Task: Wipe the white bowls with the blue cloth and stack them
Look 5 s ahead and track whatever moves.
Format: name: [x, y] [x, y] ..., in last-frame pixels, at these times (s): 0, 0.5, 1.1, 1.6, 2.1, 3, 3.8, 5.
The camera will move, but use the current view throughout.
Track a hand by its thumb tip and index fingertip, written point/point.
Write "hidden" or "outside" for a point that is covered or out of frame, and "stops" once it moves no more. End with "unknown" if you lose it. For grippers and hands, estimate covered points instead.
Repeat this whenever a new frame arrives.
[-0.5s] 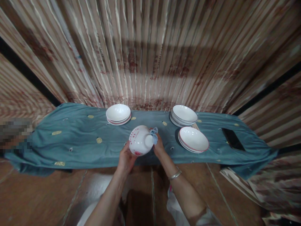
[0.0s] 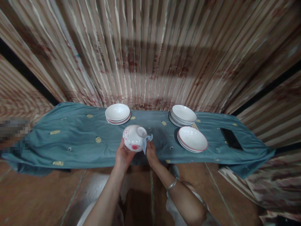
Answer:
white bowl with red flower pattern: [135, 137] [132, 137] [131, 135] [138, 134] [136, 143] [134, 136] [131, 135] [135, 135]
light blue cloth: [147, 142] [138, 153] [135, 149] [134, 133] [139, 135] hidden [139, 138] [144, 142]
left hand: [125, 138]/[127, 133] [123, 137]/[126, 131] [124, 137]/[129, 133] [125, 140]/[130, 136] [130, 139]/[137, 141] [125, 134]/[129, 132] stops
right hand: [147, 140]/[146, 134] [138, 151]/[137, 142] [140, 153]/[137, 140] [131, 149]/[125, 139] [143, 131]/[139, 125] unknown

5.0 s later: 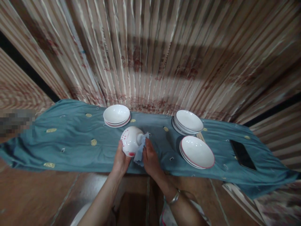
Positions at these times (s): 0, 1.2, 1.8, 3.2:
white bowl with red flower pattern: [132, 141] [133, 141] [140, 139] [147, 143]
light blue cloth: [141, 149] [142, 145] [141, 148] [159, 137]
left hand: [121, 140]/[127, 135] [123, 140]/[129, 135] [131, 140]/[137, 138] [138, 143]/[143, 145]
right hand: [144, 148]/[144, 137] [145, 151]/[140, 143] [145, 148]/[143, 138] [159, 140]/[161, 130]

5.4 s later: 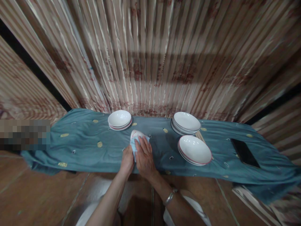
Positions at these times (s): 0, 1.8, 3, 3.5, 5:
white bowl with red flower pattern: [138, 138] [151, 147] [156, 145] [154, 146] [194, 143]
light blue cloth: [135, 145] [163, 140] [141, 145] [148, 161] [215, 162]
left hand: [135, 142]/[139, 143] [147, 156]/[144, 146] [150, 159]/[145, 154] [146, 159]/[146, 148] [187, 149]/[185, 141]
right hand: [137, 152]/[135, 140] [160, 142]/[163, 140] [142, 152]/[135, 150] [155, 163]/[148, 163] [216, 150]/[209, 145]

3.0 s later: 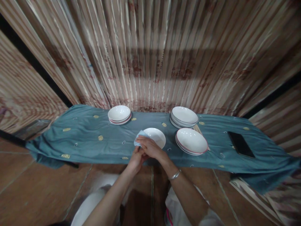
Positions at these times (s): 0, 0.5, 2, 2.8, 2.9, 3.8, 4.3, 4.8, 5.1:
white bowl with red flower pattern: [154, 138] [153, 139] [196, 136] [193, 137] [193, 137] [193, 139] stops
light blue cloth: [140, 137] [147, 151] [210, 151] [208, 153] [208, 153] [147, 158] [126, 133] [124, 130] [122, 128]
left hand: [148, 149]/[144, 146] [145, 149]/[144, 140] [184, 140]/[182, 132] [183, 140]/[176, 131] [183, 140]/[176, 131] [131, 135]/[124, 130] [124, 133]/[117, 126] [120, 129]/[118, 125] [117, 126]/[118, 124]
right hand: [141, 143]/[134, 142] [153, 153]/[147, 153] [211, 140]/[205, 137] [207, 142]/[203, 139] [206, 141]/[203, 139] [143, 144]/[139, 142] [122, 123]/[122, 118] [119, 120]/[121, 121] [119, 120]/[120, 120]

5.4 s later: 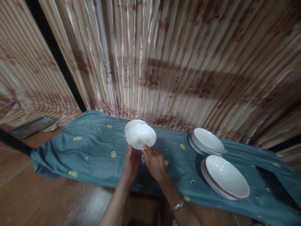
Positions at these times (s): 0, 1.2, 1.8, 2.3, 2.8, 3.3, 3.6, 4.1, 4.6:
light blue cloth: [143, 158] [160, 158] [160, 151] [161, 168] [160, 153] [161, 166] [160, 163] [161, 149] [169, 158]
white bowl with red flower pattern: [141, 136] [161, 158] [164, 161] [165, 160] [163, 159] [164, 158] [164, 159] [165, 163] [165, 163]
left hand: [132, 144]/[136, 139] [155, 158]/[150, 150] [161, 162]/[156, 151] [160, 162]/[155, 151] [159, 162]/[154, 151] [158, 159]/[153, 151] [158, 159]/[154, 150] [162, 164]/[158, 153] [161, 165]/[155, 152]
right hand: [143, 151]/[142, 146] [162, 165]/[156, 164] [164, 155]/[159, 150] [162, 170]/[160, 170] [162, 160]/[158, 151] [161, 168]/[161, 171] [158, 164]/[154, 160] [165, 153]/[160, 144] [173, 158]/[171, 156]

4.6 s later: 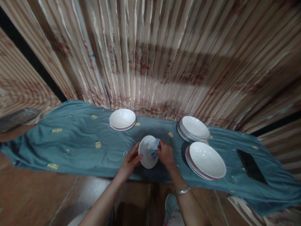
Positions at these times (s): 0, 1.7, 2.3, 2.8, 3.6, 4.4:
light blue cloth: [155, 147] [144, 158] [154, 146] [152, 155] [160, 140] [149, 159]
white bowl with red flower pattern: [148, 152] hidden [152, 147] [153, 147] [153, 153] [144, 142]
right hand: [159, 146]/[158, 145] [146, 157]/[142, 157] [150, 154]/[144, 148] [151, 155]/[148, 158] [161, 144]/[158, 145] [149, 157]/[149, 164]

